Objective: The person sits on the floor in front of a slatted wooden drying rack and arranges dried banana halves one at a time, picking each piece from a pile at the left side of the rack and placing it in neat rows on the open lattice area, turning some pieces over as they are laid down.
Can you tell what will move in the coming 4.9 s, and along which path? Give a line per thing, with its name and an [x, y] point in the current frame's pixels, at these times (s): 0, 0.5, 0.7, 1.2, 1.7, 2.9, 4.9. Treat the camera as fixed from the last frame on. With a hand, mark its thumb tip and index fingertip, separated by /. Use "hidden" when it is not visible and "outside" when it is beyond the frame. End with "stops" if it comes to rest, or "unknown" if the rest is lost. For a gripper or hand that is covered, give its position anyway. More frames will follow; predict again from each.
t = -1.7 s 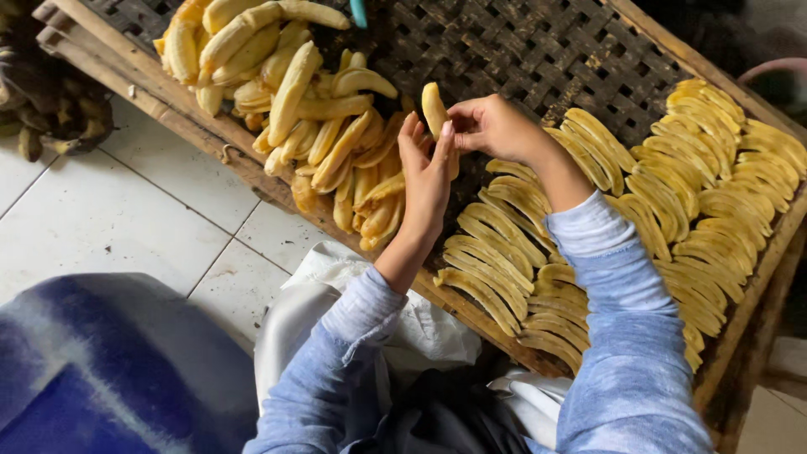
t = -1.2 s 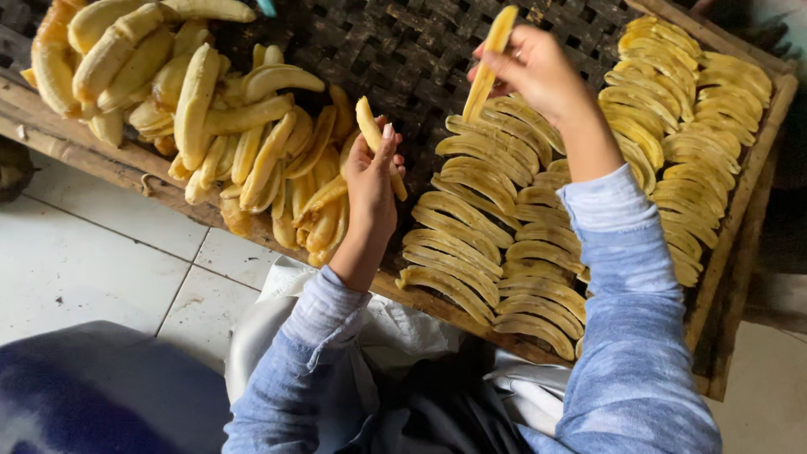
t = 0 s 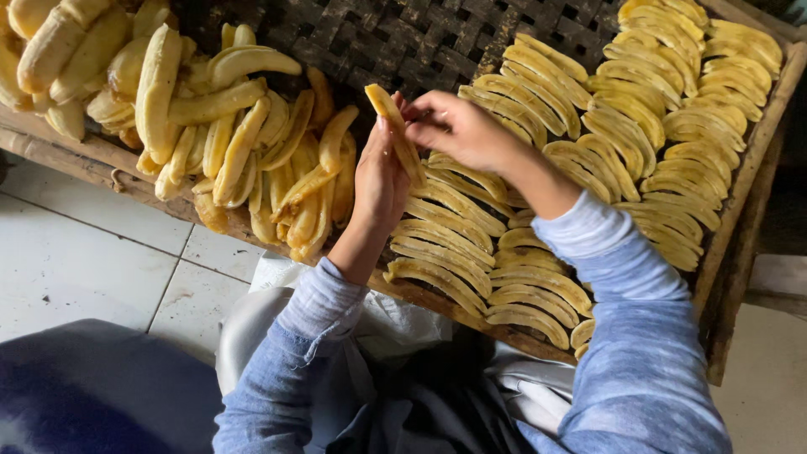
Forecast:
dried banana slice: [396, 131] [545, 25] [547, 35] [556, 40] hidden hidden hidden
dried banana slice: [334, 136] [342, 113] [356, 113] [350, 105] [504, 3] [554, 45] hidden
dried banana slice: [303, 189] [303, 189] [303, 189] [303, 189] [303, 189] [338, 168] hidden
left hand: [380, 122]/[397, 99] [355, 137]/[339, 103] [347, 138]/[347, 109] [335, 99]/[335, 96] [414, 134]/[400, 96] [289, 83]/[283, 74] [341, 107]/[336, 96]
right hand: [419, 123]/[416, 116] [542, 6]/[537, 1] [547, 16]/[550, 7] [408, 69]/[423, 46] outside [376, 174]/[368, 148] unknown

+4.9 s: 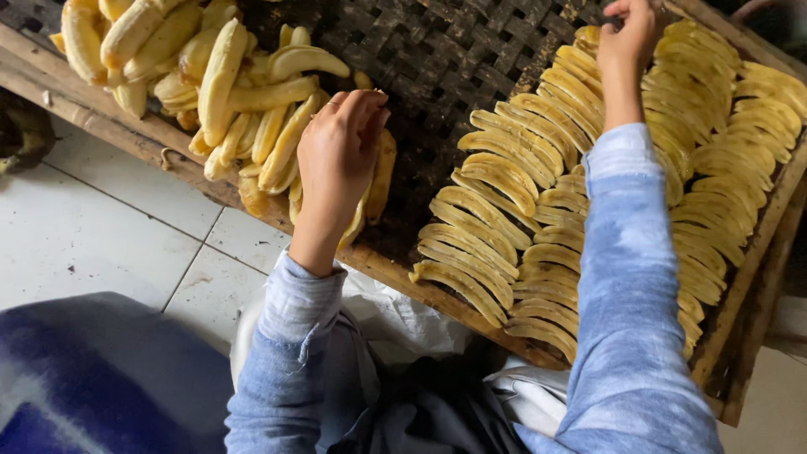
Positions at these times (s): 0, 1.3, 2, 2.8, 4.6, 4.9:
dried banana slice: [382, 174] [390, 143] [435, 123] [592, 26] [622, 34] [622, 34]
dried banana slice: hidden hidden hidden hidden [412, 175] [413, 144]
left hand: [381, 111]/[379, 100] [384, 98]/[380, 79] [429, 136]/[418, 94] [406, 170]/[392, 122] [339, 87]/[336, 75] outside/[420, 6]

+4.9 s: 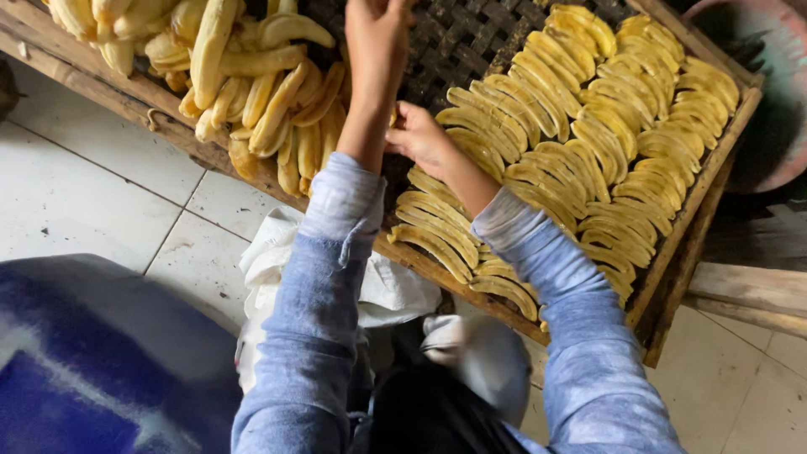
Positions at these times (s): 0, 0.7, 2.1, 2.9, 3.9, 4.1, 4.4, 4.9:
dried banana slice: [393, 117] [619, 17] [583, 3] stops
dried banana slice: hidden hidden hidden [390, 40] outside outside stops
dried banana slice: [296, 28] [296, 28] [296, 28] [296, 28] [296, 28] [296, 28] [296, 28] [281, 19]
left hand: outside [371, 177]/[368, 153] [336, 194]/[327, 173] [398, 214]/[407, 191] [400, 222]/[407, 200] [404, 220]/[410, 198] [403, 215]/[411, 192] [406, 213]/[414, 188]
right hand: [374, 124]/[369, 104] outside [322, 112]/[313, 99] [404, 34]/[407, 26] outside outside outside [297, 23]/[275, 2]

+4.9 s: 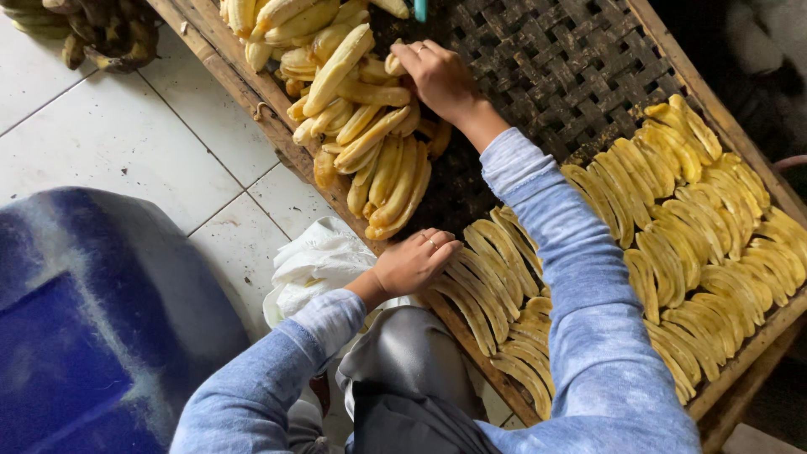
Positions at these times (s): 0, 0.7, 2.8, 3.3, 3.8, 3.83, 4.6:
dried banana slice: [397, 63] [713, 106] [707, 125] stops
dried banana slice: hidden hidden [427, 65] [425, 68] [506, 149] [507, 152] [499, 166]
left hand: [443, 264]/[458, 244] [428, 280]/[442, 259] [310, 100]/[298, 94] [338, 133]/[331, 118] [334, 131]/[327, 116] [334, 132]/[327, 116] [328, 137]/[323, 119]
right hand: [404, 68]/[394, 46] [727, 89]/[741, 83] unknown

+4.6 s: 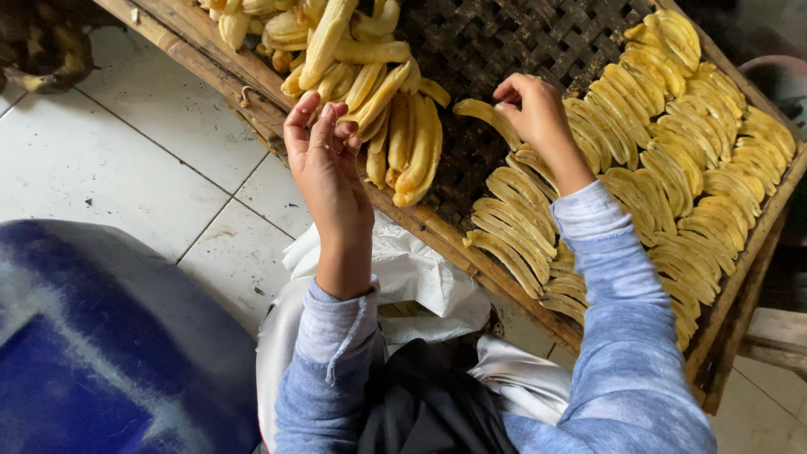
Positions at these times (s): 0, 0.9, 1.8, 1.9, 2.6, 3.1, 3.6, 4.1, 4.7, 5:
dried banana slice: [422, 151] [420, 161] [465, 114] [481, 116] [502, 36] [490, 81] [537, 58] [553, 60] stops
dried banana slice: hidden [424, 156] [484, 111] [489, 122] [424, 143] [423, 147] [418, 144] [425, 149] [433, 138] [480, 77]
left hand: [324, 112]/[312, 96] [374, 186]/[366, 181] [407, 159]/[398, 148] [427, 124]/[420, 107] [432, 133]/[432, 123] [427, 135]/[424, 123] [418, 138]/[417, 127] [400, 128]/[418, 122] [400, 117]/[418, 95] [428, 135]/[412, 108]
right hand: [492, 107]/[494, 95] [417, 176]/[405, 180] [472, 120]/[461, 100] [483, 121]/[472, 92] [500, 30]/[504, 19] [476, 83]/[495, 64] [514, 61]/[513, 51] [534, 52]/[534, 43] [438, 141]/[432, 138] [475, 87]/[464, 84]

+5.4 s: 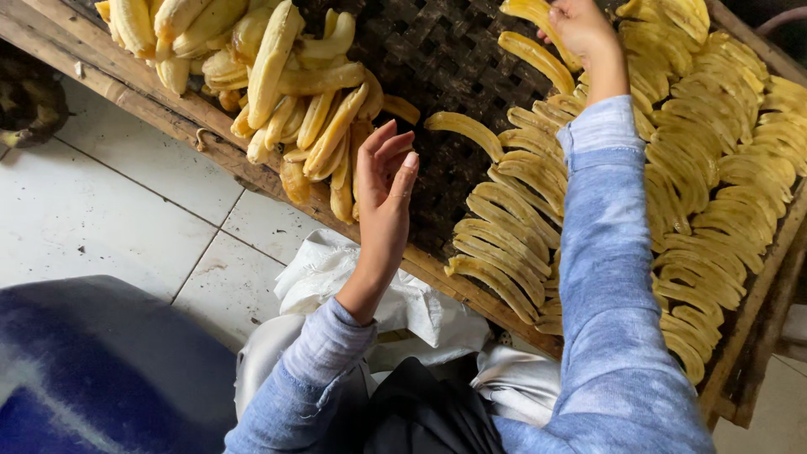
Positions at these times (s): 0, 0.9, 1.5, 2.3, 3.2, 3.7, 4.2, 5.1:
dried banana slice: [540, 19] [535, 55] stops
dried banana slice: hidden [307, 234] [458, 81] [504, 59] [480, 102] stops
dried banana slice: hidden [384, 218] [384, 218] [384, 218] [393, 198] [502, 67] [490, 52] [548, 41]
left hand: [412, 159]/[393, 124] [319, 131]/[291, 116] [328, 132]/[302, 117] [333, 137]/[307, 119] [338, 136]/[311, 118] [343, 135]/[319, 119] [334, 134]/[309, 117] [337, 133]/[320, 120]
right hand: outside [419, 184]/[403, 176] [473, 57]/[465, 51] [532, 66]/[536, 46] [404, 157]/[417, 152] [474, 16]/[471, 22] [481, 35]/[483, 27] [376, 127]/[367, 124]

